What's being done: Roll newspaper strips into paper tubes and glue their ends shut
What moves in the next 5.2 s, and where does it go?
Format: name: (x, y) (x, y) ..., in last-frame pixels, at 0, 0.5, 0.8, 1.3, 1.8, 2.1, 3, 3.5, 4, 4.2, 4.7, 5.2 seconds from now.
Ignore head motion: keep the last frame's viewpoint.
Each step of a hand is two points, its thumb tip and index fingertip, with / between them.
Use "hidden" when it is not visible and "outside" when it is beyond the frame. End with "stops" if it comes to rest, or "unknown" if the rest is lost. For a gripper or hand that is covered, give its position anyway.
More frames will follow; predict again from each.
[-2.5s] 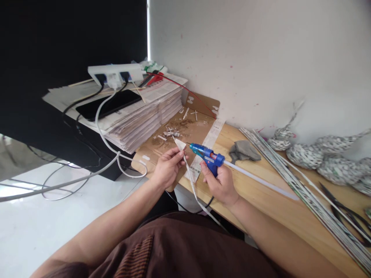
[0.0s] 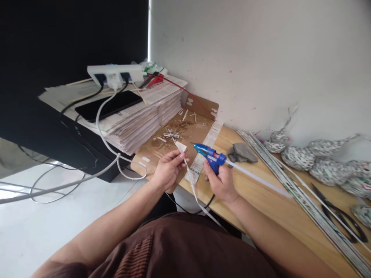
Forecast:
blue hot glue gun: (212, 157) (208, 142) (197, 135) (193, 133) (192, 134) stops
rolled paper tube: (196, 198) (191, 200) (180, 200) (179, 199) (189, 202) (208, 199) (243, 223) (227, 202) (244, 230) (244, 231) (232, 223) (225, 215)
left hand: (186, 155)/(186, 151) (179, 158)/(180, 154) (169, 162)/(170, 159) (168, 163)/(168, 160) (175, 160)/(175, 158) (187, 156)/(186, 154) (213, 169)/(214, 166) (216, 181)/(216, 179) (219, 192)/(222, 187) (219, 199)/(223, 183) (207, 199)/(208, 192) (207, 200)/(207, 198)
right hand: (205, 165)/(203, 166) (207, 141)/(200, 151) (195, 132)/(190, 139) (190, 130)/(186, 135) (191, 132)/(189, 141) (190, 169)/(190, 161) (227, 193)/(222, 202) (223, 195)/(219, 194) (222, 195)/(216, 199) (222, 195)/(216, 196) (215, 201)/(214, 201) (216, 199)/(213, 201)

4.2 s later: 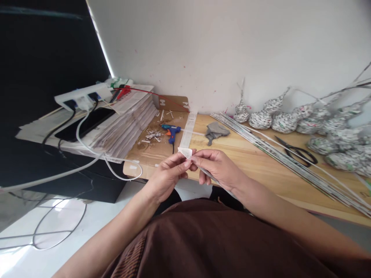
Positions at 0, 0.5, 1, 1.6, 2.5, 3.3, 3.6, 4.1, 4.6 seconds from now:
rolled paper tube: (213, 178) (204, 176) (198, 173) (191, 168) (189, 162) (178, 161) (176, 161) (192, 178) (170, 163)
left hand: (190, 162)/(194, 152) (183, 167)/(181, 161) (183, 167)/(182, 165) (187, 168)/(181, 164) (186, 160)/(186, 161) (176, 161)/(177, 161) (175, 161)/(176, 161) (172, 161)/(172, 161) (169, 162)/(168, 161)
right hand: (192, 159)/(190, 163) (190, 166)/(190, 167) (188, 164)/(189, 167) (189, 176)/(188, 171) (189, 164)/(191, 165) (177, 163)/(181, 167) (176, 161)/(179, 166) (174, 163)/(174, 168) (170, 164)/(172, 168)

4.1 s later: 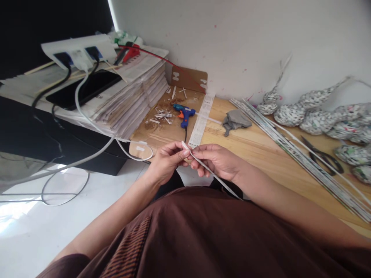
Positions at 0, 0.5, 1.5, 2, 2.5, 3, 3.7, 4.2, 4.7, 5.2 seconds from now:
blue hot glue gun: (185, 114) (185, 114) (185, 114) (186, 114) (186, 104) (202, 124) (210, 131) (222, 121) (187, 108) (180, 111)
rolled paper tube: (213, 174) (187, 152) (184, 151) (185, 158) (172, 158) (173, 152) (183, 154) (184, 156) (170, 149) (171, 153)
left hand: (190, 151)/(189, 151) (186, 151)/(184, 149) (180, 147)/(181, 147) (161, 136)/(163, 135) (154, 136)/(156, 133) (155, 130)/(155, 125) (165, 128)/(165, 125) (164, 128)/(163, 124) (157, 135)/(157, 134) (154, 132)/(152, 131)
right hand: (192, 153)/(190, 158) (186, 154)/(187, 158) (183, 153)/(185, 155) (182, 118)/(190, 123) (180, 111)/(182, 115) (191, 143)/(191, 138) (203, 152)/(201, 143) (214, 142)/(211, 142) (187, 106)/(179, 117) (174, 113)/(181, 130)

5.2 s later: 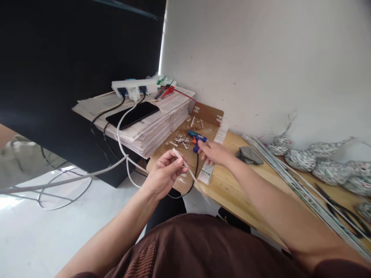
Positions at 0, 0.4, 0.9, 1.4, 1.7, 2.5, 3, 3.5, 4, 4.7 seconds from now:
rolled paper tube: (195, 181) (220, 183) (246, 180) (268, 211) (269, 215) (278, 215) (278, 214) (279, 212) (312, 190) hidden
white newspaper strip: (209, 167) (209, 167) (209, 167) (209, 167) (209, 167) (209, 167) (209, 167) (209, 167) (209, 167) (236, 157)
left hand: (184, 159)/(181, 158) (203, 159)/(199, 157) (214, 147)/(208, 143) (224, 165)/(219, 161) (225, 168)/(220, 167) (229, 167)/(225, 167) (227, 168)/(220, 169) (223, 166)/(217, 164) (215, 172)/(209, 173) (208, 180)/(211, 176)
right hand: (196, 143)/(198, 157) (219, 185)/(215, 195) (250, 186)/(235, 186) (278, 221)/(275, 237) (279, 223)/(276, 237) (285, 221)/(282, 235) (286, 220)/(277, 231) (286, 218)/(284, 229) (304, 184)/(294, 178) (219, 177)/(213, 172)

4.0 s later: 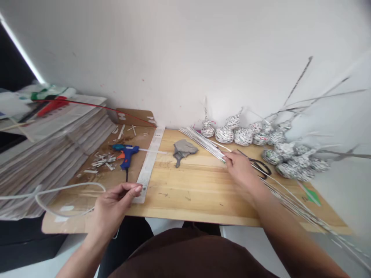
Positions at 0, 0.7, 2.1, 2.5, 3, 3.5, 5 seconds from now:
newspaper strip with colour pictures: hidden hidden hidden hidden (133, 166) (182, 138) (177, 171)
white newspaper strip: (149, 162) (151, 160) (151, 160) (139, 182) (119, 163) (144, 180) (152, 156)
left hand: (141, 186)/(138, 189) (138, 200)/(143, 191) (122, 193)/(125, 194) (86, 191)/(91, 188) (128, 195)/(131, 180) (101, 200)/(109, 198) (151, 203)/(155, 191)
right hand: (226, 156)/(221, 153) (150, 188)/(144, 185) (150, 183)/(146, 177) (151, 187)/(145, 190) (140, 199)/(147, 194) (178, 133)/(175, 138) (177, 138)/(174, 138)

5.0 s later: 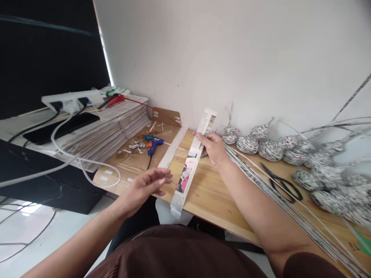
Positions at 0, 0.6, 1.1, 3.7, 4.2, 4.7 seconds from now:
newspaper strip with colour pictures: (191, 164) (194, 152) (206, 176) (219, 162) (230, 168) (209, 169)
left hand: (165, 183)/(170, 176) (175, 185)/(173, 180) (148, 172)/(141, 170) (154, 220)/(160, 213) (162, 215)/(165, 209) (169, 224)/(174, 204)
right hand: (196, 134)/(194, 135) (205, 132)/(201, 132) (261, 168)/(249, 181) unknown

